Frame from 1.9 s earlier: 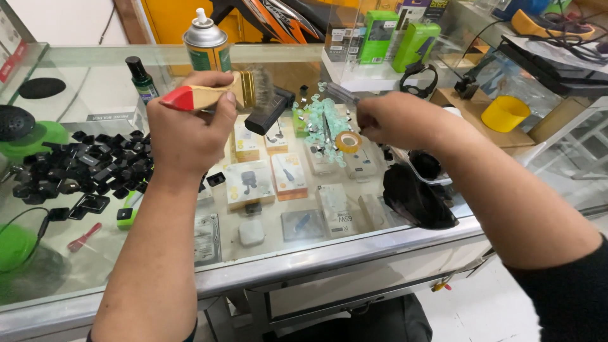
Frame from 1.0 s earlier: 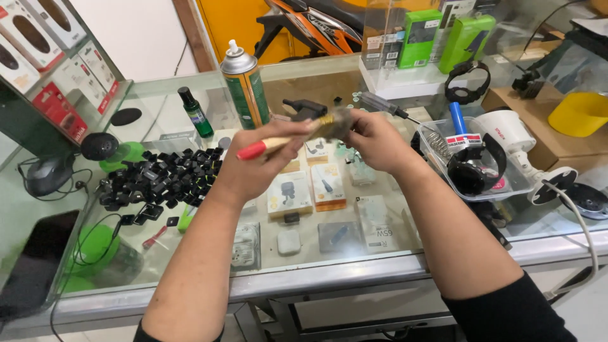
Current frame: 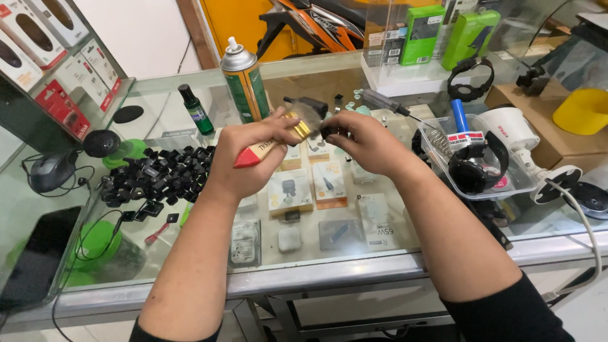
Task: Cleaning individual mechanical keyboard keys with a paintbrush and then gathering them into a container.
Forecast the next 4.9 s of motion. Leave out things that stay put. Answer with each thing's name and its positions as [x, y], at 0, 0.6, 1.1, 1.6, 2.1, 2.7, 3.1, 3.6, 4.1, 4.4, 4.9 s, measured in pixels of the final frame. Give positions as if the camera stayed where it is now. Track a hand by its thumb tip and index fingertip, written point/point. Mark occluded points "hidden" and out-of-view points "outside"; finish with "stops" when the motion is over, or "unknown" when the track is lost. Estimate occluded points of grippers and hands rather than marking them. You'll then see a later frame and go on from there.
wooden paintbrush with red tip: [281, 136] [289, 139] [284, 145] [272, 132] [277, 145] [262, 125] [254, 127] [256, 127] [287, 136] [286, 130] [283, 129]
black keycap: [329, 131] hidden hidden [313, 127] [283, 153] [253, 179] stops
left hand: [283, 146]/[297, 142] [299, 136]/[306, 136] [296, 139]/[306, 143] [282, 126]/[293, 128] [287, 139]/[299, 141] [271, 125]/[277, 118] [266, 123]/[273, 122] [266, 125]/[273, 123] [293, 126]/[303, 124] [288, 114]/[297, 117] [283, 114]/[294, 117]
right hand: [329, 137]/[324, 132] [328, 141]/[332, 132] [331, 144]/[327, 128] [331, 128]/[315, 124] [333, 128]/[318, 131] [298, 163]/[291, 153] [417, 122]/[416, 127] [392, 117]/[392, 117] [336, 123]/[329, 132] [338, 118]/[328, 119] [336, 115]/[326, 118]

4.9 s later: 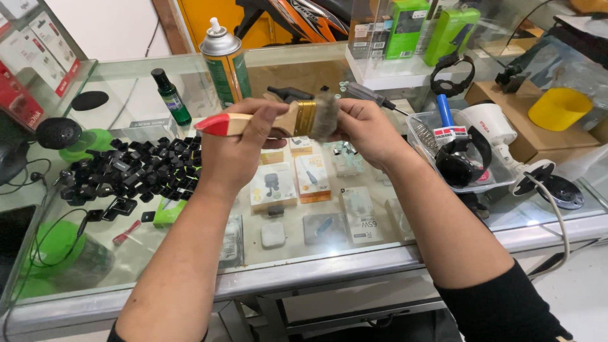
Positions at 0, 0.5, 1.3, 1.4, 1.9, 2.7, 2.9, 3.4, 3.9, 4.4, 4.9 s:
wooden paintbrush with red tip: [273, 121] [245, 110] [269, 129] [267, 127] [242, 113] [258, 134] [267, 137] [282, 144] [279, 145] [265, 130] [205, 112]
black keycap: hidden [331, 108] [332, 126] [333, 128] [319, 126] [312, 138] [328, 132] [332, 128] [330, 133] [314, 133] hidden
left hand: [274, 104]/[284, 108] [248, 92]/[258, 94] [292, 124]/[292, 114] [283, 126]/[284, 122] [246, 99]/[259, 95] [264, 131]/[272, 134] [275, 133]/[283, 137] [291, 144]/[299, 149] [285, 145]/[294, 151] [271, 124]/[279, 126] [204, 100]/[218, 99]
right hand: [326, 107]/[314, 110] [347, 93]/[321, 109] [318, 137]/[311, 125] [313, 138]/[304, 122] [321, 130]/[309, 111] [314, 150]/[308, 134] [311, 150]/[307, 133] [316, 144]/[311, 129] [324, 147]/[316, 130] [322, 133]/[314, 121] [316, 129]/[312, 129]

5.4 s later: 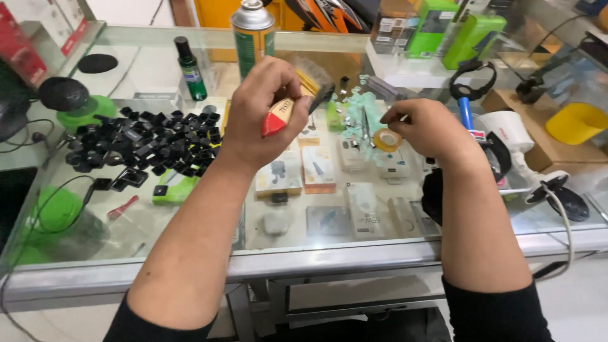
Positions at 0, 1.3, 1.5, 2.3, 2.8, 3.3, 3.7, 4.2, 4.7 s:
wooden paintbrush with red tip: [295, 99] [302, 101] [303, 93] [298, 99] [288, 97] [283, 96] [296, 102] [299, 109] [313, 121]
black keycap: hidden [353, 111] [357, 105] [354, 108] [352, 109] [349, 113] [357, 106] [369, 96] [366, 107]
left hand: [306, 97]/[293, 100] [313, 101]/[315, 83] [311, 85]/[315, 73] [307, 91]/[314, 84] [293, 91]/[301, 87] [290, 86]/[300, 79] [304, 93]/[312, 85] [312, 102]/[322, 92] [320, 114]/[336, 109]
right hand: [394, 124]/[385, 125] [356, 116]/[352, 105] [359, 114]/[359, 93] [358, 118]/[356, 103] [354, 118]/[354, 100] [356, 113]/[350, 101] [360, 107]/[351, 91] [374, 96]/[361, 74] [366, 103]/[353, 96]

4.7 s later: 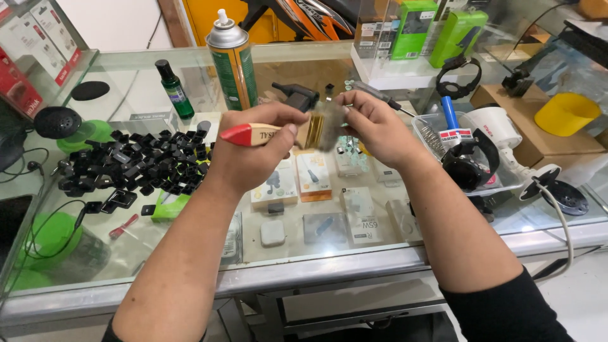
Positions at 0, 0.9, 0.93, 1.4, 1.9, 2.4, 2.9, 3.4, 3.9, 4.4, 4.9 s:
wooden paintbrush with red tip: [283, 133] [271, 134] [272, 133] [267, 125] [269, 113] [266, 110] [258, 100] [251, 100] [257, 98] [260, 117] [243, 104]
black keycap: [343, 113] [339, 101] [341, 101] [338, 106] [334, 111] [328, 115] [328, 115] [329, 118] [325, 111] [320, 118] [285, 151]
left hand: [289, 125]/[305, 119] [278, 129]/[294, 124] [278, 128]/[294, 123] [278, 116]/[292, 108] [276, 107]/[286, 97] [276, 105]/[283, 91] [266, 93]/[275, 80] [256, 89]/[265, 81] [262, 88]/[270, 75] [270, 110]/[281, 102] [249, 97]/[259, 85]
right hand: [343, 109]/[330, 104] [350, 101]/[333, 89] [350, 101]/[333, 89] [342, 111]/[327, 93] [341, 109]/[326, 105] [340, 114]/[322, 111] [336, 112]/[317, 110] [338, 119]/[332, 107] [331, 122]/[326, 107] [332, 123]/[326, 113] [295, 157]/[291, 149]

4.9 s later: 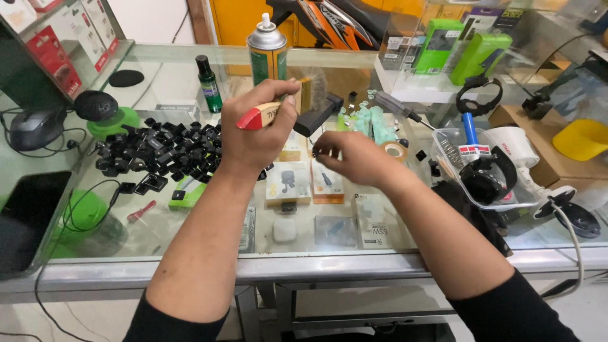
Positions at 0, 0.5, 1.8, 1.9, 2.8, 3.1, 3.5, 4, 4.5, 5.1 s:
wooden paintbrush with red tip: [282, 105] [284, 106] [316, 118] [312, 116] [312, 122] [310, 125] [278, 100] [279, 98] [285, 100] [312, 113]
black keycap: [316, 152] hidden hidden hidden hidden hidden [277, 160] stops
black keycap: hidden hidden [352, 126] [350, 129] [354, 135] [347, 147] [338, 163] [341, 147] [344, 129] hidden
left hand: [289, 98]/[299, 89] [290, 98]/[301, 90] [327, 124]/[333, 99] [326, 118]/[323, 104] [322, 115]/[329, 104] [317, 108]/[327, 108] [281, 88]/[293, 89] [282, 86]/[293, 85] [292, 89]/[296, 87] [319, 105]/[324, 99]
right hand: [319, 159]/[315, 151] [372, 137]/[366, 133] [348, 126]/[342, 114] [344, 129]/[341, 118] [339, 137]/[341, 127] [341, 136]/[339, 126] [356, 120]/[349, 115] [364, 248]/[369, 209] [347, 135]/[340, 125] [362, 110]/[349, 98]

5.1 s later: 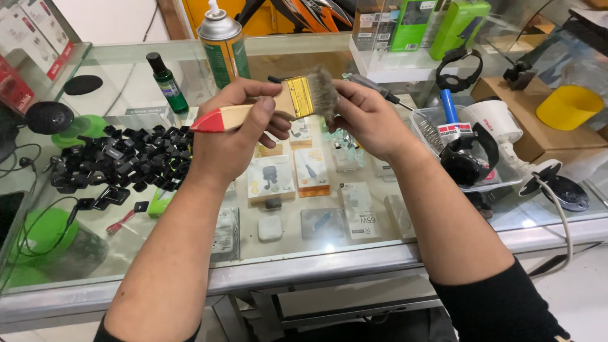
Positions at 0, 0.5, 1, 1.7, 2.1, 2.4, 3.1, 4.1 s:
wooden paintbrush with red tip: [266, 107] [260, 107] [256, 105] [257, 103] [218, 83] [222, 89] [175, 75] [273, 125]
black keycap: hidden hidden [332, 103] [326, 103] [288, 151] [239, 173] [239, 173] hidden
left hand: [271, 98]/[280, 90] [263, 97]/[274, 88] [264, 92]/[274, 86] [262, 89]/[270, 84] [218, 73]/[225, 61] [224, 78]/[231, 71] [165, 69]/[172, 58] [283, 117]/[290, 120]
right hand: [329, 99]/[315, 86] [325, 109]/[316, 95] [330, 102]/[318, 99] [330, 101]/[327, 109] [294, 152]/[295, 150] [252, 160]/[249, 144] [389, 114]/[378, 104] [322, 114]/[321, 96]

